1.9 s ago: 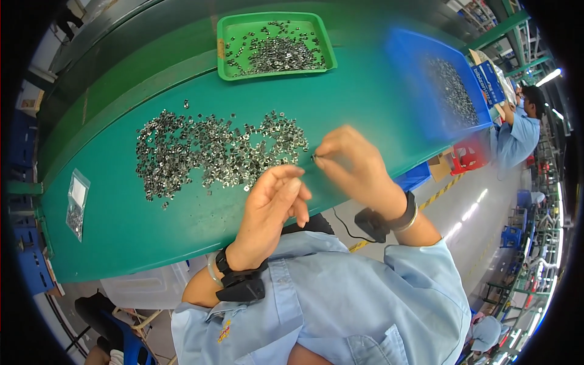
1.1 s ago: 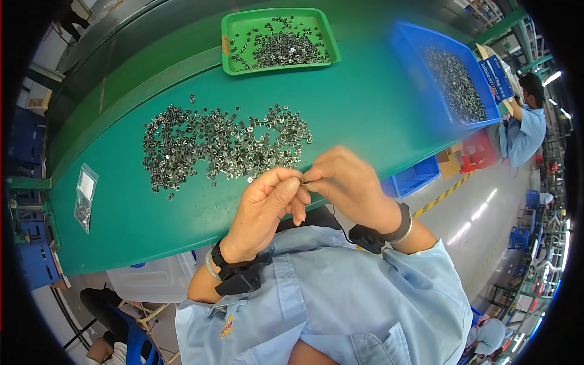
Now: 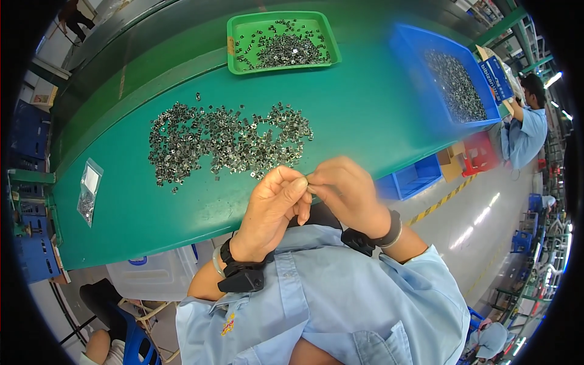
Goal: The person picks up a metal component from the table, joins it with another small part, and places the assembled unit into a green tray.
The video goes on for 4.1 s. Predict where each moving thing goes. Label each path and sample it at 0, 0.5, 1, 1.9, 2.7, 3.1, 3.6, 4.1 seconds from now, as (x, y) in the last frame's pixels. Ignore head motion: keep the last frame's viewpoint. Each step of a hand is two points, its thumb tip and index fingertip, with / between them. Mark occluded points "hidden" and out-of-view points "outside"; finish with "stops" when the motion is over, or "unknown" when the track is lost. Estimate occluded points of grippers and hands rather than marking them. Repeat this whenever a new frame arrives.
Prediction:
left hand: (297, 180)/(302, 183) (293, 180)/(302, 184) (303, 181)/(305, 187) (301, 187)/(306, 188) (303, 183)/(309, 187) (303, 181)/(310, 186) (301, 178)/(310, 179) (286, 175)/(299, 166)

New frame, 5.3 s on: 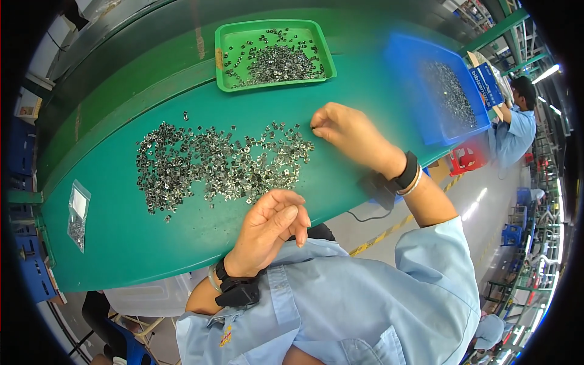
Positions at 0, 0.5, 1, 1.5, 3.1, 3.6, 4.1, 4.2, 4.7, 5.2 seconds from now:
small metal component: (312, 128) (310, 161) (300, 196) (302, 205) (308, 215) hidden hidden hidden hidden hidden
small metal component: hidden hidden hidden hidden hidden hidden (310, 149) (312, 147) (317, 152) (332, 137)
left hand: (289, 208)/(300, 200) (288, 197)/(298, 190) (289, 197)/(299, 195) (292, 203)/(300, 204) (296, 211)/(302, 216) (288, 204)/(301, 205) (292, 213)/(302, 212) (290, 211)/(301, 210) (289, 207)/(300, 204) (288, 205)/(299, 203)
right hand: (319, 135)/(316, 125) (322, 164)/(307, 134) (312, 198)/(302, 187) (310, 207)/(311, 201) (311, 218)/(315, 212) (308, 56)/(306, 57) (319, 154)/(323, 144) (318, 152)/(322, 144) (326, 157)/(329, 150) (340, 142)/(340, 136)

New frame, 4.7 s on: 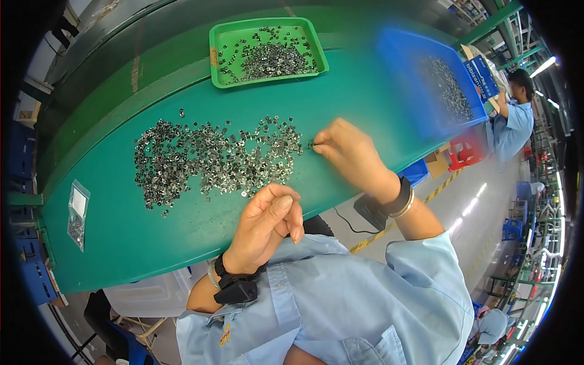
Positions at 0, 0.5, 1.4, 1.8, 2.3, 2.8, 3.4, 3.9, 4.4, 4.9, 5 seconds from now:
small metal component: (311, 145) (326, 129) (307, 176) (303, 167) (308, 171) (306, 174) (303, 177) (302, 190) (303, 206) stops
left hand: (284, 198)/(295, 195) (283, 197)/(294, 195) (295, 175)/(306, 173) (293, 168)/(300, 167) (299, 172)/(305, 172) (288, 158)/(295, 154) (294, 179)/(300, 177) (292, 191)/(301, 189) (293, 205)/(300, 208) stops
right hand: (321, 150)/(323, 143) (334, 135)/(334, 128) (318, 178)/(318, 170) (323, 169)/(326, 161) (317, 174)/(316, 164) unknown

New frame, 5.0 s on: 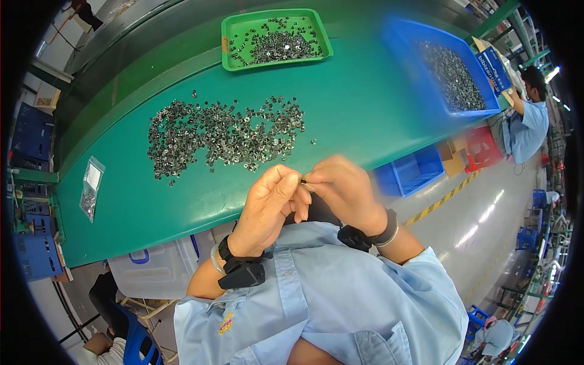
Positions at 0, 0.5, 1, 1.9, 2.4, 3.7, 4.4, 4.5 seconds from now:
left hand: (294, 177)/(299, 183) (289, 177)/(294, 185) (287, 176)/(294, 187) (291, 185)/(298, 183) (292, 184)/(297, 184) (280, 176)/(295, 167) (295, 170)/(302, 169) (292, 171)/(300, 172)
right hand: (310, 185)/(312, 178) (305, 189)/(305, 182) (304, 189)/(308, 183) (307, 188)/(308, 180) (308, 189)/(309, 180) (322, 145)/(323, 135) (306, 175)/(275, 141) (305, 177)/(274, 145)

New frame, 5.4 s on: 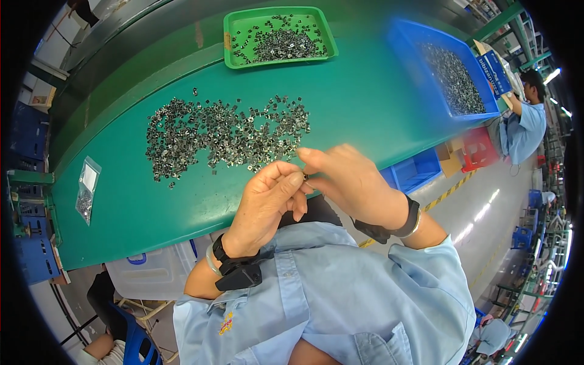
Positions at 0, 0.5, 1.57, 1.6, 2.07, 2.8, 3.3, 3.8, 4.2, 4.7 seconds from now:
small metal component: hidden hidden hidden hidden hidden hidden (304, 102) (301, 155) (297, 174) (300, 175)
left hand: (294, 172)/(303, 176) (296, 176)/(303, 178) (294, 179)/(301, 184) (294, 179)/(301, 185) (299, 179)/(301, 185) (290, 175)/(303, 176) (295, 181)/(306, 183) (286, 161)/(299, 156) (287, 171)/(299, 169) (290, 174)/(301, 174)
right hand: (311, 186)/(300, 159) (313, 182)/(315, 172) (314, 189)/(316, 181) (314, 189)/(317, 182) (313, 189)/(316, 184) (310, 32)/(311, 28) (308, 103)/(306, 97) (307, 159)/(307, 148) (306, 177)/(307, 167) (308, 180)/(308, 170)

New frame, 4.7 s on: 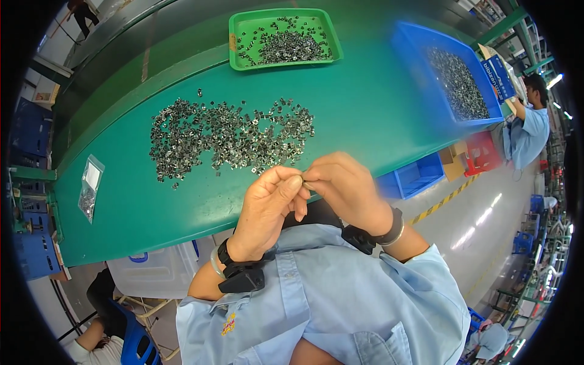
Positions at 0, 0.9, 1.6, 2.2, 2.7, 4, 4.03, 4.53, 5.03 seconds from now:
small metal component: hidden hidden hidden hidden (318, 121) (305, 168) (305, 168) (304, 171) (303, 175)
left hand: (293, 178)/(303, 177) (299, 181)/(305, 187) (292, 175)/(303, 179) (292, 181)/(305, 180) (294, 182)/(306, 179) (292, 167)/(305, 166) (292, 167)/(305, 166) (293, 171)/(304, 171) (293, 174)/(300, 178)
right hand: (311, 184)/(311, 174) (316, 190)/(318, 183) (314, 187)/(318, 179) (319, 77)/(317, 69) (327, 127)/(325, 116) (309, 174)/(308, 162) (309, 174)/(308, 162) (312, 176)/(313, 166) (311, 181)/(311, 170)

